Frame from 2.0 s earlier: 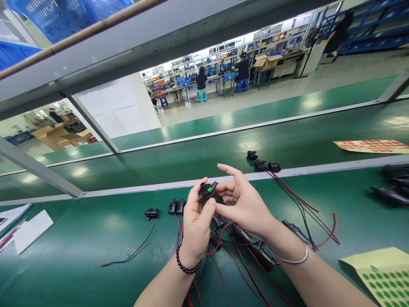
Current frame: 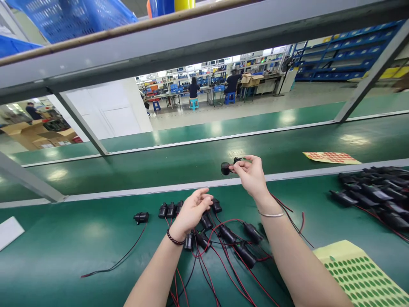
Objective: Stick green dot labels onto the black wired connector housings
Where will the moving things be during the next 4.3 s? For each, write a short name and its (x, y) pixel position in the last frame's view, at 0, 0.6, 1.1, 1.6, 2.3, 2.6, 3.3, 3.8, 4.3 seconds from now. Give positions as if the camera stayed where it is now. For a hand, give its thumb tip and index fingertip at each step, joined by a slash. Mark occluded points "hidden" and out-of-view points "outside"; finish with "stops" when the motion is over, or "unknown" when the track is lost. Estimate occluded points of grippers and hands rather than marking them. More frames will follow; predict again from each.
black wired connector housing: (228, 168) (181, 186) (188, 194) (182, 189) (190, 192) (194, 195) (195, 202) stops
green dot label: hidden (206, 182) hidden hidden (204, 193) (211, 191) (202, 203) stops
left hand: (211, 195)/(209, 189) (194, 189)/(176, 175) (199, 190)/(183, 183) (196, 188)/(187, 184) (201, 192)/(194, 186) (207, 198)/(194, 179) (202, 201)/(196, 191) stops
right hand: (234, 162)/(242, 157) (212, 180)/(205, 180) (208, 184)/(196, 190) (203, 189)/(201, 189) (204, 188)/(207, 196) (212, 186)/(215, 194) (202, 200)/(206, 205) stops

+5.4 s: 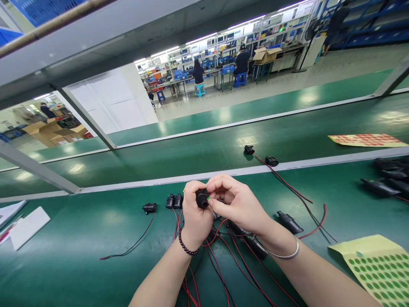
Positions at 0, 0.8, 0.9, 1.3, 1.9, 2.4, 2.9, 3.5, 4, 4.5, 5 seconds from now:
black wired connector housing: (203, 199) (202, 200) (201, 200) (202, 201) (201, 201) (195, 193) (207, 188) (207, 189) (208, 189) stops
green dot label: (208, 199) (208, 199) hidden hidden hidden (194, 193) (200, 183) hidden hidden hidden hidden
left hand: (209, 196)/(206, 190) (209, 196)/(205, 192) (208, 196)/(205, 192) (208, 197)/(205, 192) (208, 199)/(205, 192) (210, 192)/(194, 182) (199, 189)/(197, 171) (196, 181)/(196, 180) (198, 182)/(196, 180) stops
right hand: (209, 200)/(209, 193) (208, 200)/(208, 193) (208, 199)/(208, 193) (207, 200)/(209, 195) (208, 202)/(208, 195) (206, 193)/(202, 187) (211, 198)/(203, 183) (212, 197)/(202, 182) (212, 197)/(202, 185) stops

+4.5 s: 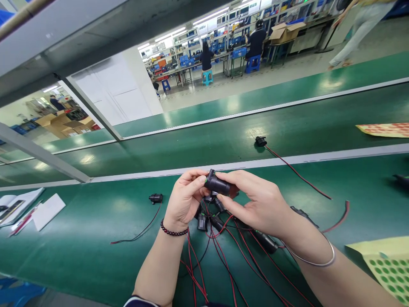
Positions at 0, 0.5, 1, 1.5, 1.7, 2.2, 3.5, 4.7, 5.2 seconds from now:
green dot label: hidden hidden hidden hidden hidden hidden (209, 184) hidden (222, 188)
left hand: (207, 176)/(204, 174) (208, 177)/(205, 175) (209, 179)/(205, 175) (210, 179)/(205, 177) (210, 178)/(206, 175) (210, 178)/(209, 174) (211, 182)/(208, 176) (217, 190)/(210, 174) (222, 193)/(218, 175)

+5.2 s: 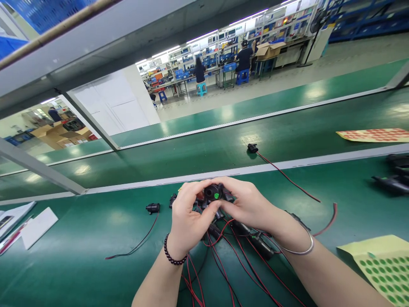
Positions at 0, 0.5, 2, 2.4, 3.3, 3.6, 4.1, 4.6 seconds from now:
black wired connector housing: (214, 193) hidden (194, 201) (199, 200) stops
green dot label: hidden hidden hidden hidden (260, 220) (251, 215) (250, 217) hidden
right hand: (220, 196)/(205, 186) (255, 192)/(246, 188) (378, 258)/(367, 259) (357, 239)/(357, 248) (267, 224)/(262, 217) (256, 215)/(256, 218) (257, 215)/(255, 219) (275, 185)/(275, 185)

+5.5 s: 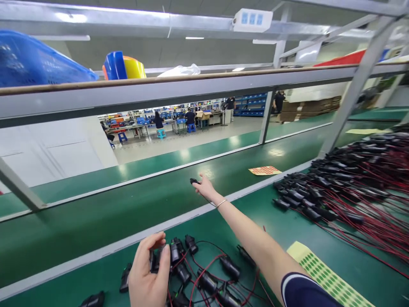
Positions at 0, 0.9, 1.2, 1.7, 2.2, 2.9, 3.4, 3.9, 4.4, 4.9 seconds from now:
black wired connector housing: (195, 182) (158, 251) (156, 252) (158, 255) (158, 255) (158, 257) (158, 259) stops
green dot label: hidden (169, 241) (165, 246) (164, 251) (164, 252) (164, 256) hidden hidden hidden hidden
left hand: (167, 245)/(159, 233) (168, 248)/(162, 237) (164, 252)/(162, 242) (166, 248)/(162, 245) (168, 248)/(163, 246) (165, 250)/(163, 248) stops
right hand: (193, 182)/(196, 177) (173, 240)/(173, 240) (165, 242)/(171, 247) (166, 248)/(172, 254) (170, 251)/(172, 254) (170, 253)/(171, 257) (168, 253)/(162, 244) (167, 258)/(164, 245) stops

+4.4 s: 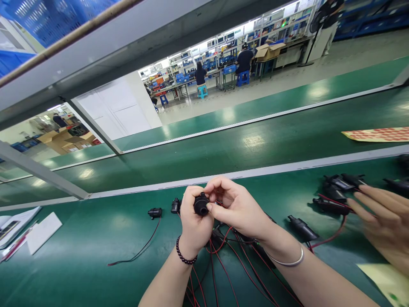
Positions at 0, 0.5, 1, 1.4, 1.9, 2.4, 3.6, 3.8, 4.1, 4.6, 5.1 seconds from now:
black wired connector housing: (201, 205) (201, 205) (201, 205) (197, 203) (199, 203) (209, 196) stops
green dot label: hidden hidden (206, 206) (202, 204) (192, 199) (198, 194) hidden hidden hidden (197, 195) hidden
left hand: (211, 202)/(209, 197) (211, 202)/(208, 198) (210, 203)/(207, 198) (211, 202)/(204, 196) (211, 211)/(203, 191) (195, 193)/(198, 186) (198, 191)/(196, 188) stops
right hand: (210, 206)/(208, 194) (210, 207)/(208, 194) (210, 208)/(207, 194) (208, 207)/(204, 193) (206, 213)/(199, 199) (218, 202)/(208, 194) stops

